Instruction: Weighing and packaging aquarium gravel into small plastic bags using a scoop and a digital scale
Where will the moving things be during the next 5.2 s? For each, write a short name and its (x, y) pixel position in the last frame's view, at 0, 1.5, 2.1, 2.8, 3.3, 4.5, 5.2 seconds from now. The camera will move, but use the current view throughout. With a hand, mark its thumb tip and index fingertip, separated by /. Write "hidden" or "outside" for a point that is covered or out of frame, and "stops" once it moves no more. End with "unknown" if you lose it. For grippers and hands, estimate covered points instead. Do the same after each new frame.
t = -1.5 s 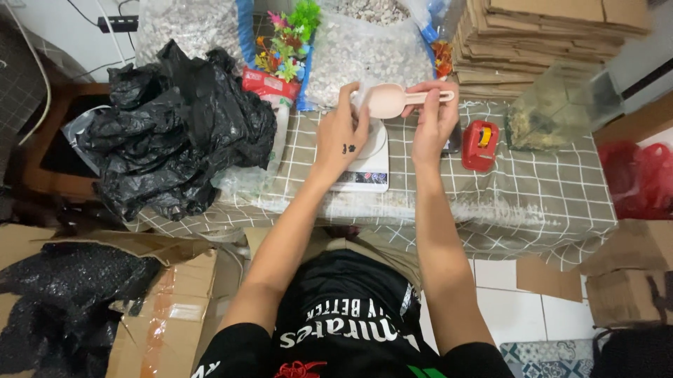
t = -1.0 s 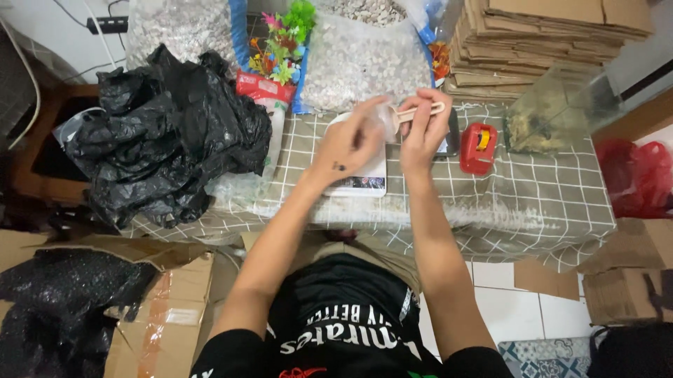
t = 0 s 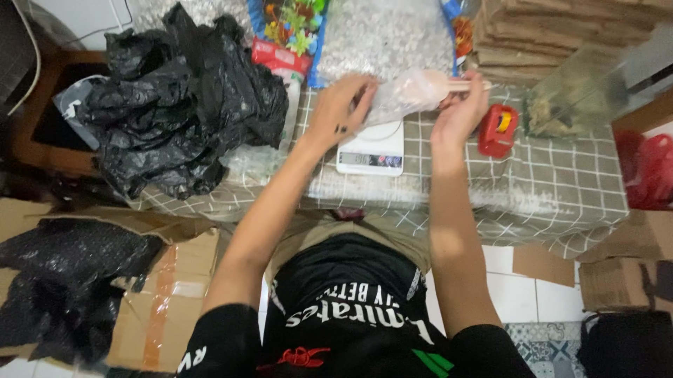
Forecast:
pink plastic scoop: (433, 87) (467, 48) (461, 48) (457, 76) (432, 91) (467, 76) (470, 77)
small clear plastic bag of gravel: (397, 101) (393, 94) (392, 98) (395, 99) (385, 106) (388, 95) (386, 99)
left hand: (377, 92)/(380, 84) (362, 74)/(373, 71) (344, 75)/(321, 40) (394, 61)/(398, 54) (406, 68)/(420, 59) (353, 87)/(358, 79) (346, 70)/(357, 80)
right hand: (480, 75)/(469, 76) (496, 60)/(496, 53) (489, 62)/(486, 56) (508, 79)/(498, 76) (471, 82)/(460, 81) (522, 75)/(510, 80) (530, 78)/(511, 80)

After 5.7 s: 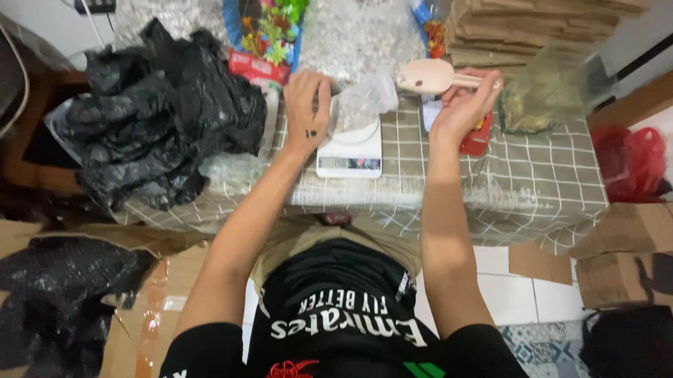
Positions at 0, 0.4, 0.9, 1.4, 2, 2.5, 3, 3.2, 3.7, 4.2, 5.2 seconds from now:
pink plastic scoop: (437, 78) (420, 78) (435, 80) (434, 81) (428, 75) (434, 61) outside outside outside outside outside
left hand: (324, 82)/(332, 91) (326, 83)/(334, 93) (315, 75)/(327, 84) (314, 76)/(325, 83) (347, 79)/(341, 55) (324, 52)/(328, 34) outside outside outside outside outside
right hand: (495, 74)/(476, 75) (472, 61)/(456, 66) (489, 75)/(472, 79) (488, 77)/(471, 80) (479, 75)/(463, 78) (484, 65)/(471, 66) outside outside outside outside outside

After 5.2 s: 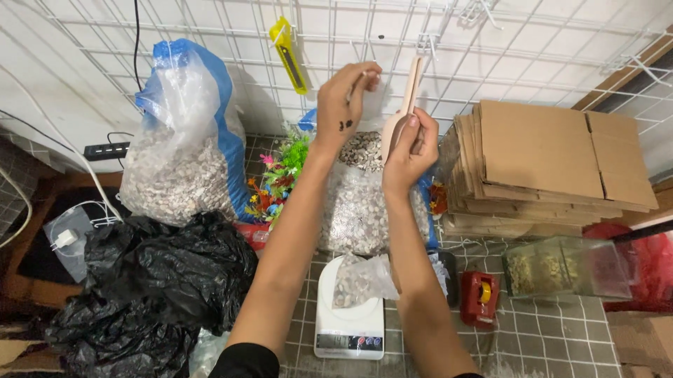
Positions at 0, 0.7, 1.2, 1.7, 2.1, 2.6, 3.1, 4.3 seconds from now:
pink plastic scoop: (404, 118) (422, 116) (384, 114) (373, 105) (369, 97) (366, 90) stops
small clear plastic bag of gravel: (364, 280) (364, 280) (364, 280) (364, 280) (364, 280) (364, 280) (366, 264) (362, 266)
left hand: (367, 75)/(378, 68) (379, 36)/(392, 36) (359, 79)/(360, 61) (363, 109)/(374, 96) (360, 102)/(370, 89) (342, 160)/(346, 147) (372, 304)/(363, 254) (351, 284)/(352, 280)
right hand: (413, 119)/(412, 110) (433, 116)/(432, 110) (395, 107)/(393, 101) (388, 107)/(386, 98) (383, 105)/(381, 93) (394, 164)/(390, 152) (397, 226)/(391, 219) (377, 257)/(377, 244)

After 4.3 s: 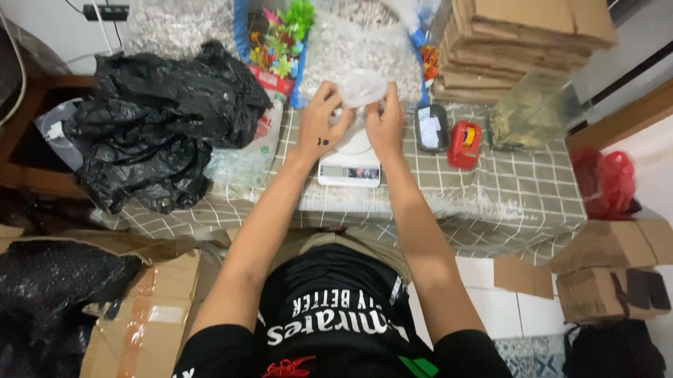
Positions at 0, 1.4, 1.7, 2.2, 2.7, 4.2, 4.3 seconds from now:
small clear plastic bag of gravel: (360, 103) (376, 80) (369, 84) (368, 106) (360, 127) (365, 119) (365, 114)
left hand: (351, 105)/(352, 104) (343, 72)/(353, 78) (370, 96)/(360, 95) (363, 105)/(360, 98) (360, 99)/(365, 95) (355, 97)/(359, 101) (351, 89)/(355, 95)
right hand: (373, 97)/(374, 84) (410, 52)/(405, 48) (392, 78)/(388, 79) (410, 71)/(404, 46) (362, 88)/(365, 71) (388, 73)/(391, 67) (390, 68)/(398, 60)

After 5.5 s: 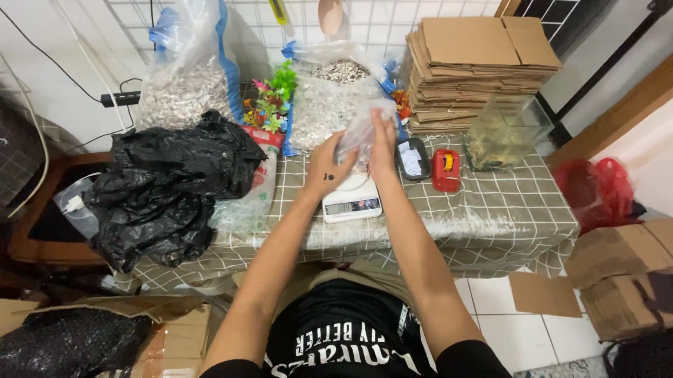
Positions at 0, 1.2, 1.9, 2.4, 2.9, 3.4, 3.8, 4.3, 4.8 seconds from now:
small clear plastic bag of gravel: (362, 136) (338, 148) (345, 147) (345, 152) (346, 147) (363, 140) (352, 142) (350, 140) (341, 130)
left hand: (362, 150)/(353, 133) (333, 135)/(331, 131) (334, 143)/(339, 127) (314, 133)/(311, 128) (311, 124)/(306, 124) (357, 149)/(338, 124) (325, 125)/(325, 123) (344, 139)/(335, 141) (300, 122)/(307, 136)
right hand: (369, 110)/(387, 112) (349, 125)/(347, 124) (355, 133)/(354, 134) (356, 132)/(353, 133) (359, 131)/(357, 132) (375, 123)/(374, 122) (370, 121)/(368, 124) (363, 126)/(363, 128) (365, 122)/(362, 125)

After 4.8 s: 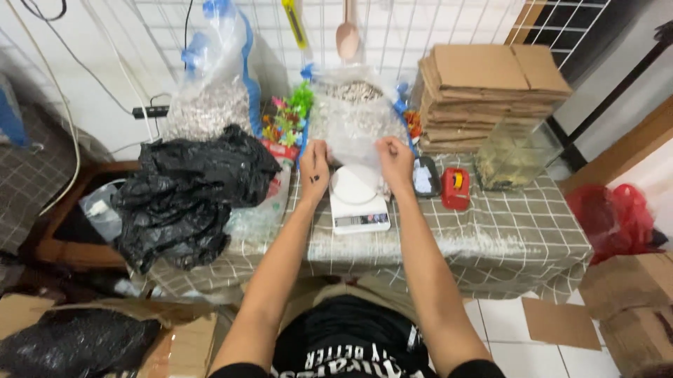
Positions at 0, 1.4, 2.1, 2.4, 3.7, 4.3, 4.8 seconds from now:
left hand: (319, 141)/(325, 154) (308, 134)/(312, 128) (299, 133)/(304, 149) (378, 188)/(358, 176) (343, 154)/(346, 154) (349, 178)/(352, 146) (358, 179)/(366, 163)
right hand: (380, 142)/(378, 145) (377, 145)/(378, 145) (390, 140)/(390, 142) (396, 151)/(394, 150) (363, 150)/(365, 150) (372, 147)/(378, 144) (368, 153)/(375, 146)

